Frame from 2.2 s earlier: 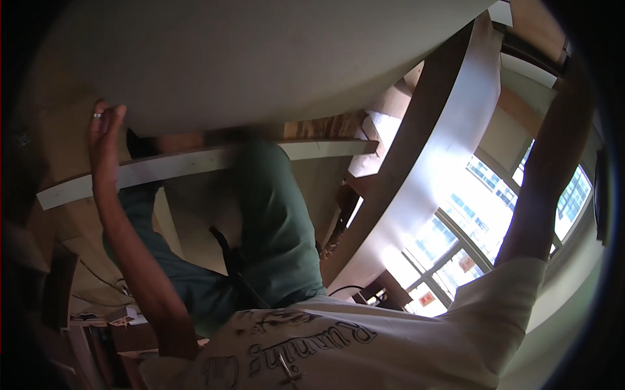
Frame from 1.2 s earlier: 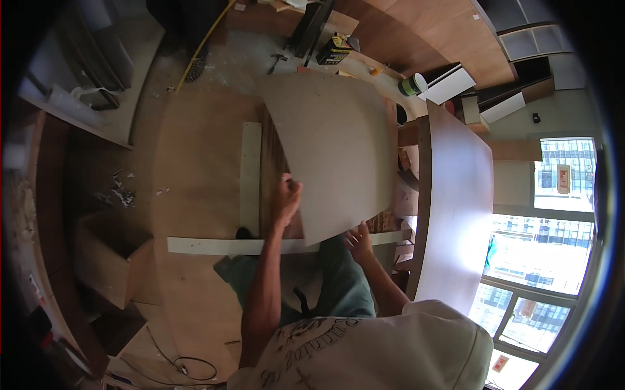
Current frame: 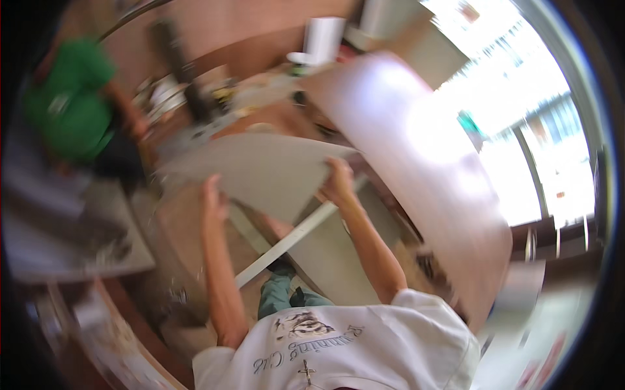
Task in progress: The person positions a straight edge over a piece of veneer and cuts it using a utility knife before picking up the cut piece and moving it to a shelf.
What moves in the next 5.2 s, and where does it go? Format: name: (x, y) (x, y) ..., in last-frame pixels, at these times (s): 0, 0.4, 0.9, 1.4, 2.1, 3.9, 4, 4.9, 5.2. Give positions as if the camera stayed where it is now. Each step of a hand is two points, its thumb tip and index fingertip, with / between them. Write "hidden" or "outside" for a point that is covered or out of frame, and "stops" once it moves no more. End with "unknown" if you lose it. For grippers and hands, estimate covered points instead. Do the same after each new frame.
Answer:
grey veneer sheet: (269, 171) (313, 262) (340, 353) outside outside outside outside (410, 356) (401, 325)
left hand: (219, 176)/(222, 172) (216, 224)/(230, 213) (241, 320)/(256, 306) (321, 389)/(325, 371) outside (297, 357)/(300, 345) (295, 355)/(298, 344) (323, 338)/(326, 328) (258, 281)/(258, 269)
right hand: (332, 160)/(328, 161) (392, 251)/(386, 244) (404, 365)/(399, 349) outside outside outside outside (477, 375)/(483, 360) (478, 353)/(482, 339)

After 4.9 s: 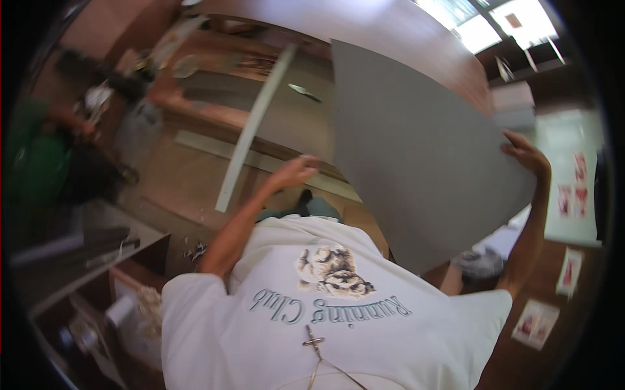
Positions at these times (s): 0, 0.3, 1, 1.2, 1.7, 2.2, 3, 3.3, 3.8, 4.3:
grey veneer sheet: (420, 156) (393, 131) (421, 128) (410, 124) (396, 129) (328, 139) (323, 153) (336, 148) (311, 143) (305, 138)
left hand: (318, 172)/(317, 164) (223, 142)/(220, 133) (253, 217)/(250, 217) (204, 233)/(201, 235) (153, 225)/(154, 229) (224, 190)/(221, 184) (260, 133)/(254, 126) (286, 124)/(278, 119) (271, 118)/(265, 111) (264, 119)/(257, 112)
right hand: (508, 152)/(505, 136) (495, 136)/(490, 121) (490, 105)/(482, 89) (482, 99)/(473, 84) (483, 110)/(474, 92) (415, 90)/(402, 69) (403, 139)/(392, 124) (430, 121)/(423, 97) unknown

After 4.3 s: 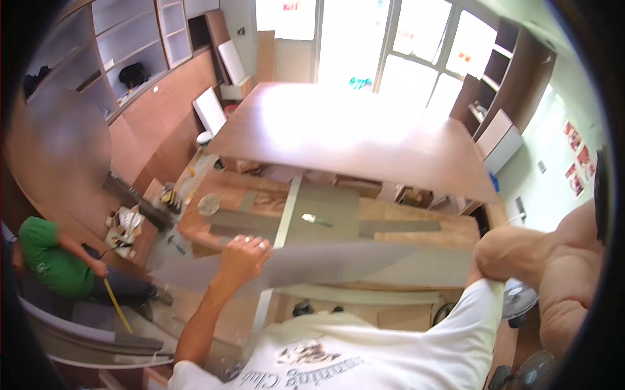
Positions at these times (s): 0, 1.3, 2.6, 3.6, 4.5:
grey veneer sheet: (303, 264) (222, 283) (240, 218) (165, 171) (159, 140)
left hand: (270, 256)/(264, 252) (274, 278)/(271, 272) (155, 292)/(155, 293) (132, 266)/(134, 269) (131, 196)/(133, 200)

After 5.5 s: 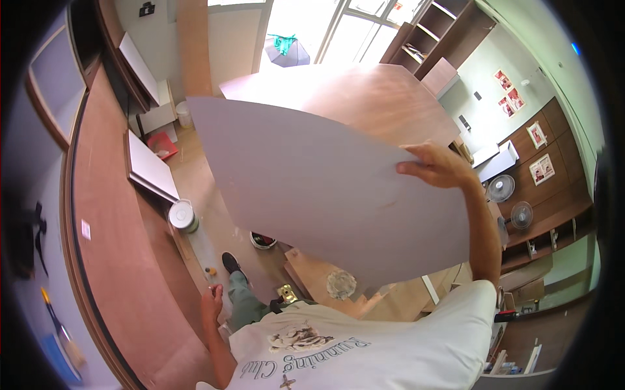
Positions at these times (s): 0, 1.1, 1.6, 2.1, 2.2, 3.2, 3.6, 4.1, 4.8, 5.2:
grey veneer sheet: (332, 190) (271, 19) outside outside outside outside (355, 2) outside (374, 17) (381, 25)
left hand: (219, 287)/(219, 287) (223, 47)/(224, 48) (238, 16)/(239, 18) (233, 7)/(234, 7) (235, 7)/(235, 8) (310, 6)/(309, 6) (327, 8)/(324, 9) (344, 10)/(344, 12) (359, 25)/(359, 25) (367, 30)/(367, 30)
right hand: (400, 166)/(398, 156) outside outside outside outside outside outside outside (393, 15)/(393, 14) (395, 24)/(394, 23)

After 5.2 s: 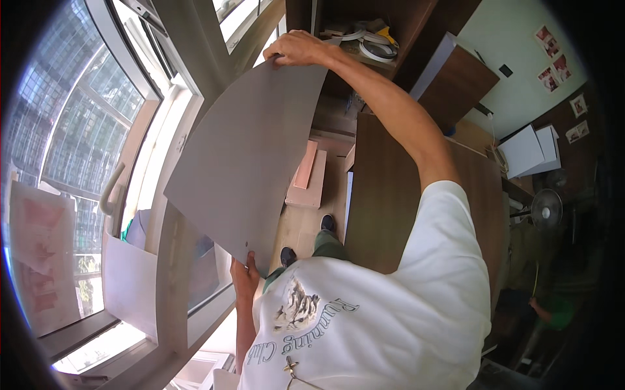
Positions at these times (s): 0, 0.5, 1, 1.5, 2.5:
grey veneer sheet: (249, 156) (264, 129) (265, 122) (275, 118) (293, 82)
left hand: (249, 254)/(246, 245) (266, 218)/(263, 211) (269, 197)/(266, 189) (278, 183)/(275, 180) (293, 117)/(288, 115)
right hand: (277, 63)/(268, 61) (276, 60)/(271, 59) (278, 60)/(276, 58) (286, 58)/(286, 59) (305, 47)/(304, 48)

